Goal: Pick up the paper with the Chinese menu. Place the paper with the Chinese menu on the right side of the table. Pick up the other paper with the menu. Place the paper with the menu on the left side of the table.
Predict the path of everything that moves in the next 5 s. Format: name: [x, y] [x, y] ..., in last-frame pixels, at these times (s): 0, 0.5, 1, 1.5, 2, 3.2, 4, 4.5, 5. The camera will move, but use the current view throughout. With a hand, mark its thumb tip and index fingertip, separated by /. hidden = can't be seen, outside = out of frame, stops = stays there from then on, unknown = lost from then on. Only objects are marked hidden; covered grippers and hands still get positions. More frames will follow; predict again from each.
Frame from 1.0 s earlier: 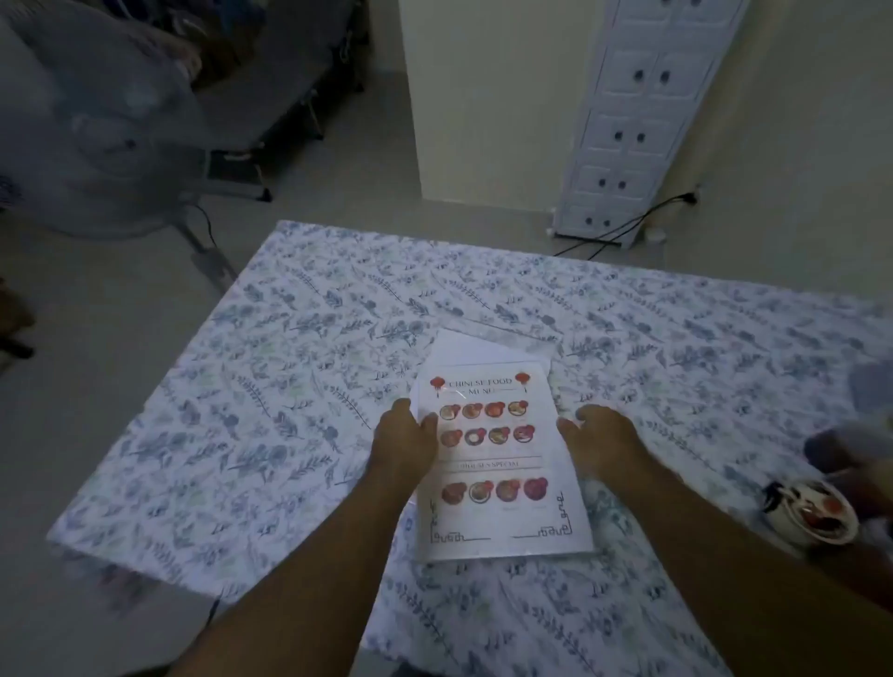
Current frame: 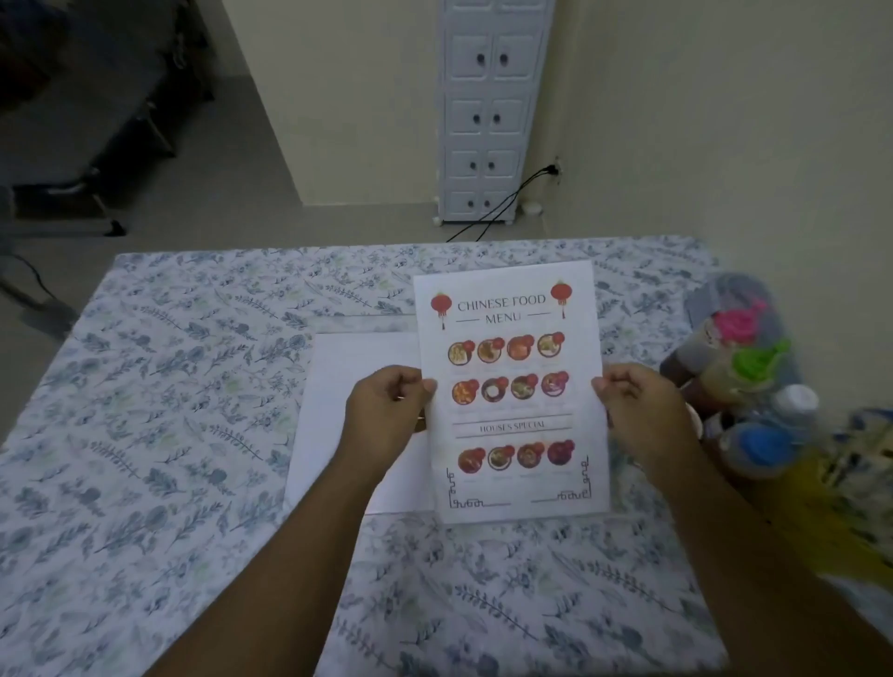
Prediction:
Chinese food menu with red lanterns: [512, 388] [537, 370] stops
Thai food menu with white back: [346, 416] [346, 416] [346, 416] [346, 416] [339, 411] [218, 355] [206, 373] [221, 392] [221, 392]
left hand: [426, 382]/[426, 387] [448, 374]/[452, 379] [450, 373]/[451, 384] [349, 431]/[327, 409] [295, 444]/[292, 459] [158, 335]/[163, 339] [150, 361]/[154, 355] [201, 438]/[189, 403] [426, 441]/[405, 381]
right hand: [598, 380]/[597, 382] [615, 385]/[611, 374] [613, 382]/[611, 377] [445, 469]/[451, 447] [402, 464]/[421, 457] [337, 326]/[328, 323] [328, 356]/[324, 361] [352, 433]/[370, 381] [533, 458]/[569, 411]

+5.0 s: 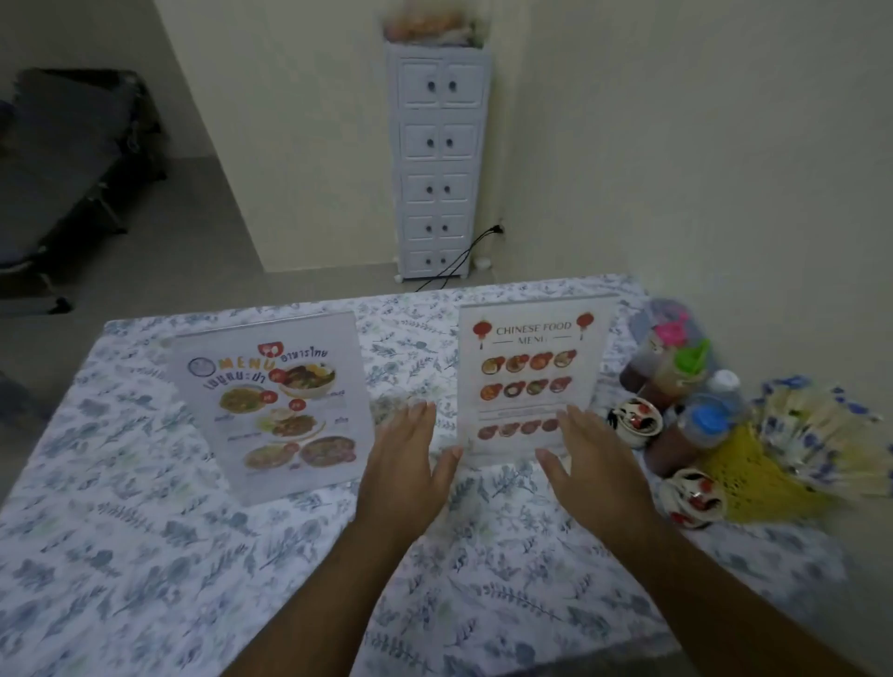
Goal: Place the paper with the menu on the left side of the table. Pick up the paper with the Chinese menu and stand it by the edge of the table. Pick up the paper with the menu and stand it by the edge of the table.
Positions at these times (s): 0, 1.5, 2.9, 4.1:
Chinese food menu with red lanterns: [527, 381] [596, 240] [562, 263] hidden
Thai food menu with white back: [283, 412] [283, 412] [283, 412] [108, 272]
left hand: [456, 440]/[427, 396] [553, 239]/[554, 238] [277, 451]/[235, 423] [70, 284]/[67, 279]
right hand: [541, 447]/[562, 408] [635, 233]/[635, 234] [378, 410]/[384, 366] [193, 281]/[191, 284]

